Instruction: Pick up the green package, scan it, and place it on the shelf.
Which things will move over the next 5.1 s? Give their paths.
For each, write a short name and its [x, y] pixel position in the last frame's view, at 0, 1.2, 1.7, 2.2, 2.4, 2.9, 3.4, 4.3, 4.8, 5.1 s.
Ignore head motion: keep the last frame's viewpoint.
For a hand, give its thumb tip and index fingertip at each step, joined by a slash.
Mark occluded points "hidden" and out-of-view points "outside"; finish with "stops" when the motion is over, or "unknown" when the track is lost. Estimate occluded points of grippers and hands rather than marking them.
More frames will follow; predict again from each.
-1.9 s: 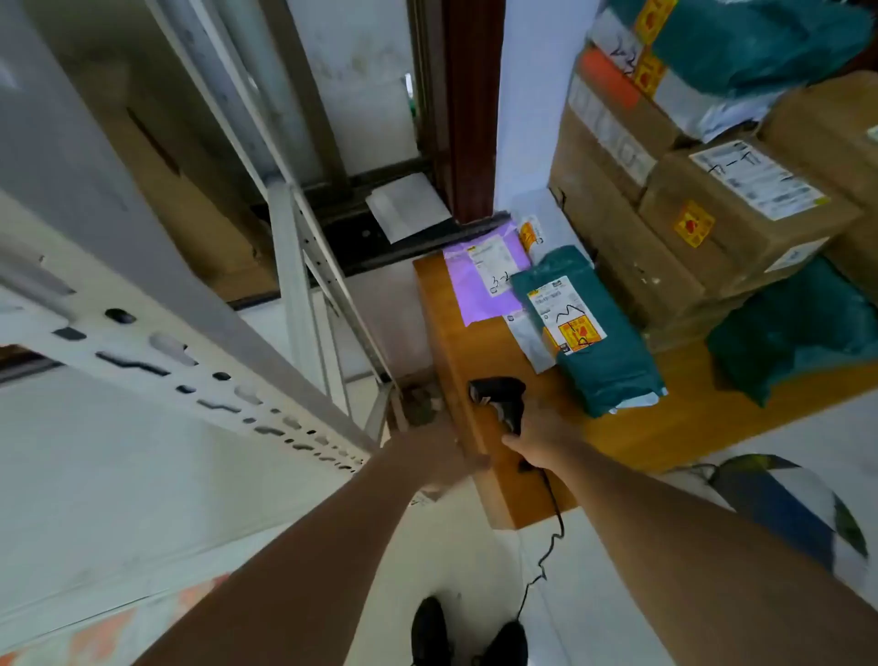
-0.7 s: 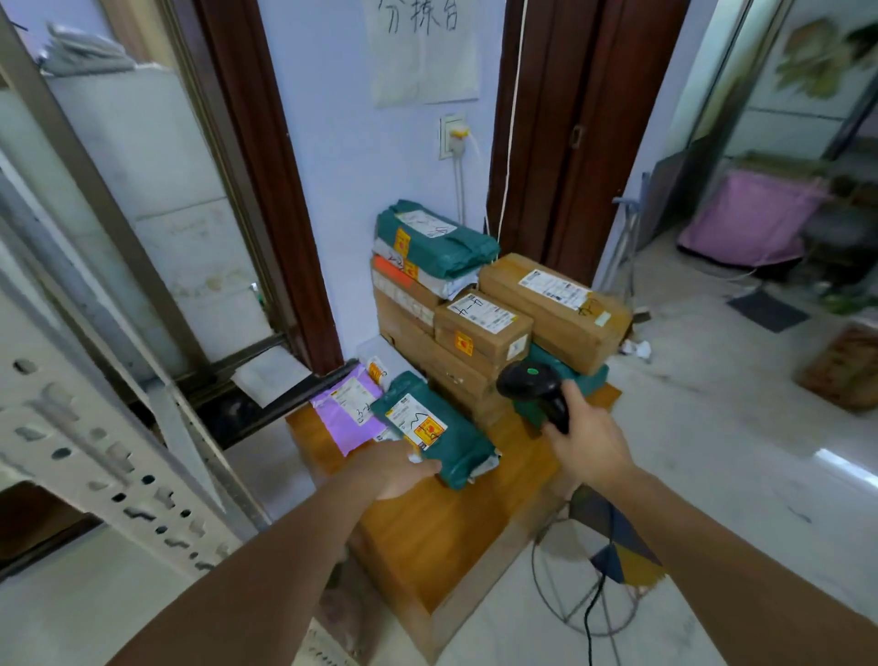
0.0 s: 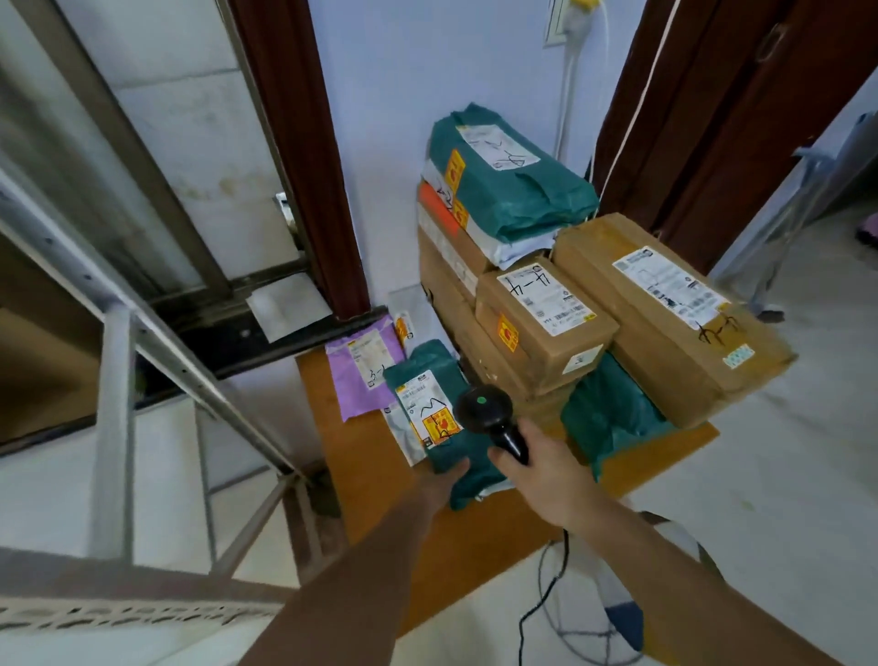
black barcode scanner: [492, 417] [276, 375] [302, 537] [363, 538] [392, 550] outside outside hidden hidden hidden
green package with label: [442, 419] [310, 277] [362, 384] [356, 396] [361, 409] [376, 488] [325, 649] hidden hidden hidden
left hand: [479, 459]/[453, 473] [338, 367]/[333, 352] [356, 498]/[350, 439] [364, 502]/[348, 435] [367, 507]/[349, 445] [381, 564]/[360, 501] outside/[323, 614] unknown
right hand: [491, 448]/[495, 440] [212, 469]/[267, 419] [236, 663]/[283, 592] [318, 632]/[330, 642] [346, 655]/[356, 647] outside outside unknown

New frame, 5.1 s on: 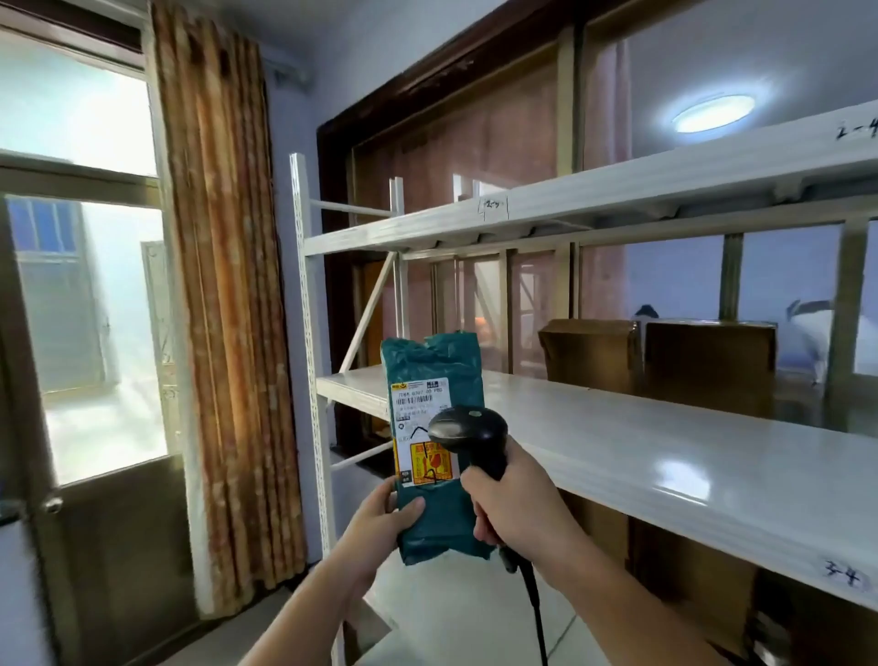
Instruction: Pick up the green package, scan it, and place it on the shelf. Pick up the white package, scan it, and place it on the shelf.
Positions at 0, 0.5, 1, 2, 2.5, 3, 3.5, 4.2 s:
black barcode scanner: [473, 441] [478, 357] [468, 349] [471, 358] [483, 402] outside hidden hidden
green package with label: [438, 445] [451, 347] [450, 350] [447, 357] [406, 353] hidden hidden hidden
left hand: [422, 505]/[421, 485] [442, 387]/[444, 376] [453, 362]/[459, 369] [457, 356]/[458, 357] [520, 394]/[533, 385] outside outside unknown
right hand: [466, 465]/[464, 453] [473, 380]/[471, 376] [461, 364]/[459, 363] [463, 373]/[464, 372] [471, 421]/[476, 414] outside unknown

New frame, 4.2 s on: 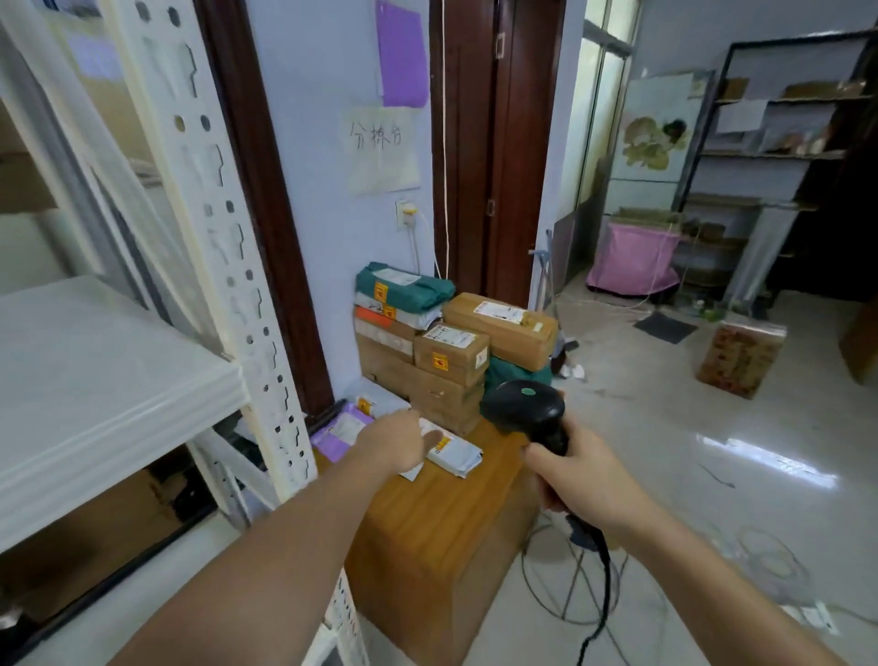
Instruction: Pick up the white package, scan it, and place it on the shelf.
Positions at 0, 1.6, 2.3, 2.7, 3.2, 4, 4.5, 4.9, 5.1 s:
black barcode scanner: [530, 415] [497, 387] [497, 382] [465, 351] [455, 342] [494, 337] [488, 395] [505, 565] outside
white package with label: [450, 449] hidden [439, 437] [421, 395] [419, 379] [435, 392] [427, 494] outside outside
right hand: [523, 450]/[522, 434] [503, 403]/[499, 395] [504, 400]/[501, 393] [466, 369]/[473, 367] [457, 359]/[463, 363] [500, 358]/[508, 358] [504, 421]/[511, 423] [539, 594]/[544, 591] outside

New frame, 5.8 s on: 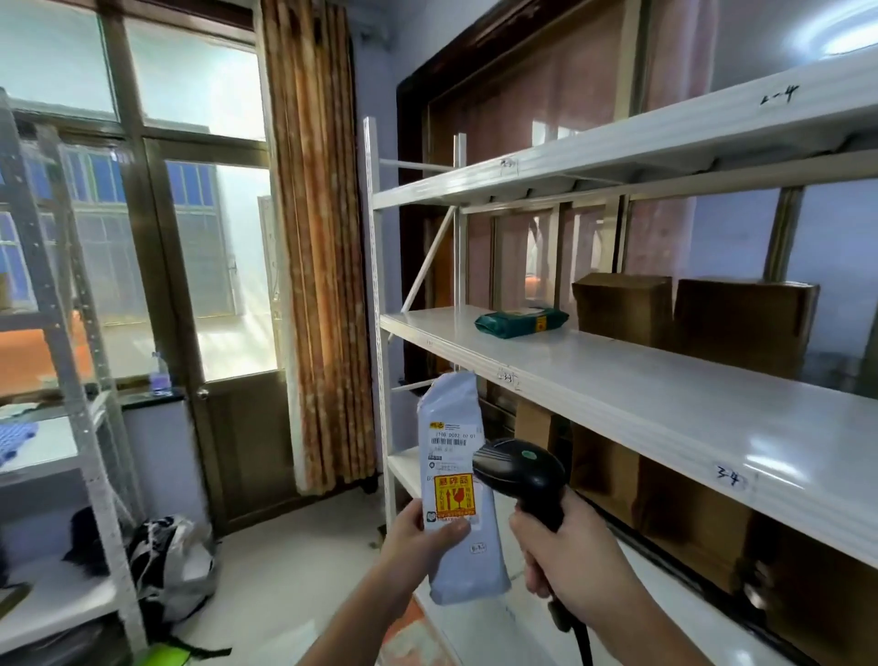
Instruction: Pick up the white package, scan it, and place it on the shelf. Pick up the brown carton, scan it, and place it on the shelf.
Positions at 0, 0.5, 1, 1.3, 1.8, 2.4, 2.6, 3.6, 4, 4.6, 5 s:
black barcode scanner: [524, 479] [456, 386] [422, 336] [445, 318] [479, 302] [471, 293] [467, 295] [463, 314] [458, 379] outside outside
white package with label: [458, 486] [417, 415] [409, 366] [431, 330] [471, 292] [465, 290] [471, 297] [459, 302] hidden hidden hidden
left hand: [468, 534]/[460, 514] [421, 440]/[415, 431] [408, 385]/[407, 380] [433, 346]/[434, 345] [470, 304]/[474, 306] [468, 289]/[470, 293] [478, 299]/[478, 300] [494, 312]/[509, 300] [545, 387]/[584, 374] outside unknown
right hand: [517, 517]/[513, 506] [449, 411]/[447, 412] [416, 351]/[415, 352] [439, 332]/[438, 335] [472, 314]/[472, 317] [463, 306]/[463, 310] [459, 306]/[458, 311] [454, 326]/[454, 327] [446, 394]/[444, 399] outside outside

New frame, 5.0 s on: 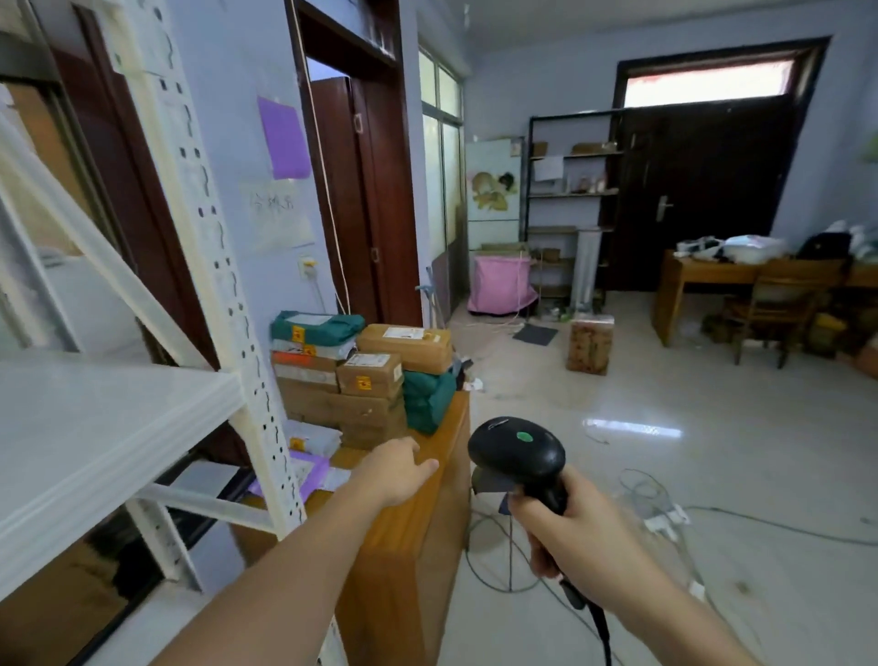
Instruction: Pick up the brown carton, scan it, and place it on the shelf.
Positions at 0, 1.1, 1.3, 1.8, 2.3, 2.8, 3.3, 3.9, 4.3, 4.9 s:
black barcode scanner: [521, 460] [437, 324] [431, 322] [425, 320] [417, 322] [407, 328] [399, 335] [393, 333] [388, 338] [378, 343]
small brown carton marked 4-4: [370, 375] [370, 375] [372, 377] [371, 376] [362, 394] [356, 399] [358, 397] [353, 401] [349, 403] [340, 403]
left hand: [437, 457]/[416, 442] [384, 357]/[373, 388] [387, 350]/[383, 392] [394, 350]/[398, 374] [362, 371]/[359, 392] [352, 342]/[335, 365] [359, 337]/[340, 355] [350, 343]/[332, 357] [345, 347]/[325, 359] [334, 348]/[311, 357]
right hand: [518, 501]/[518, 501] [436, 336]/[437, 335] [432, 334]/[432, 331] [429, 330]/[429, 329] [422, 334]/[429, 337] [413, 341]/[416, 336] [407, 345]/[408, 344] [400, 345]/[398, 342] [395, 349]/[396, 348] [387, 354]/[388, 353]

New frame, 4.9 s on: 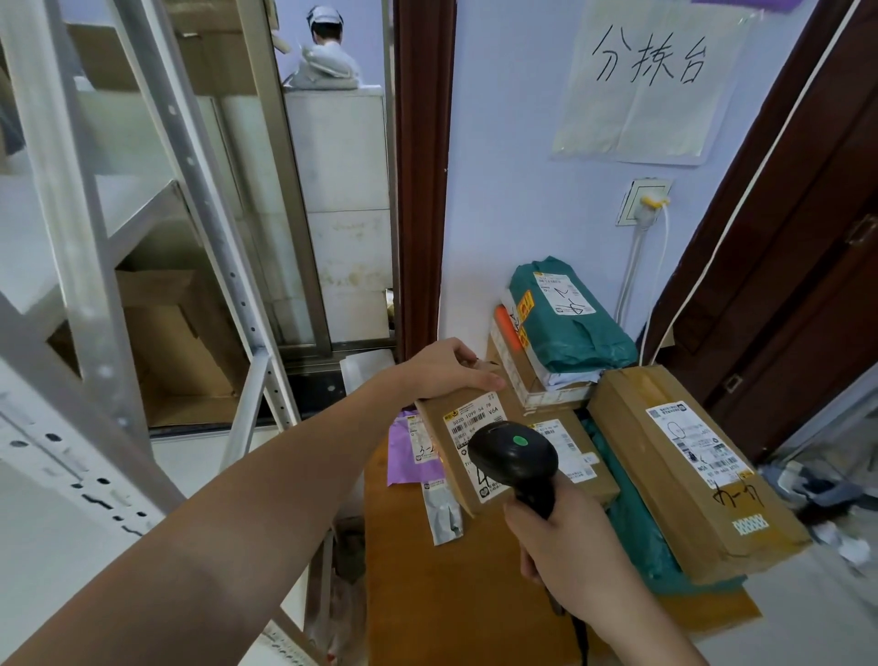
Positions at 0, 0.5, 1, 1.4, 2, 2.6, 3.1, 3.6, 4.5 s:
black barcode scanner: [517, 464] [544, 443] [584, 446] [578, 458] [402, 647] hidden hidden hidden hidden
small brown carton marked 4-4: [479, 444] [476, 448] [490, 449] [488, 425] [234, 659] hidden hidden hidden outside
left hand: [501, 379]/[475, 360] [494, 378]/[476, 364] [478, 371]/[480, 386] [468, 409]/[432, 378] outside/[251, 607] unknown
right hand: [509, 504]/[511, 505] [520, 482]/[523, 480] [542, 474]/[554, 465] [536, 491]/[546, 479] outside unknown

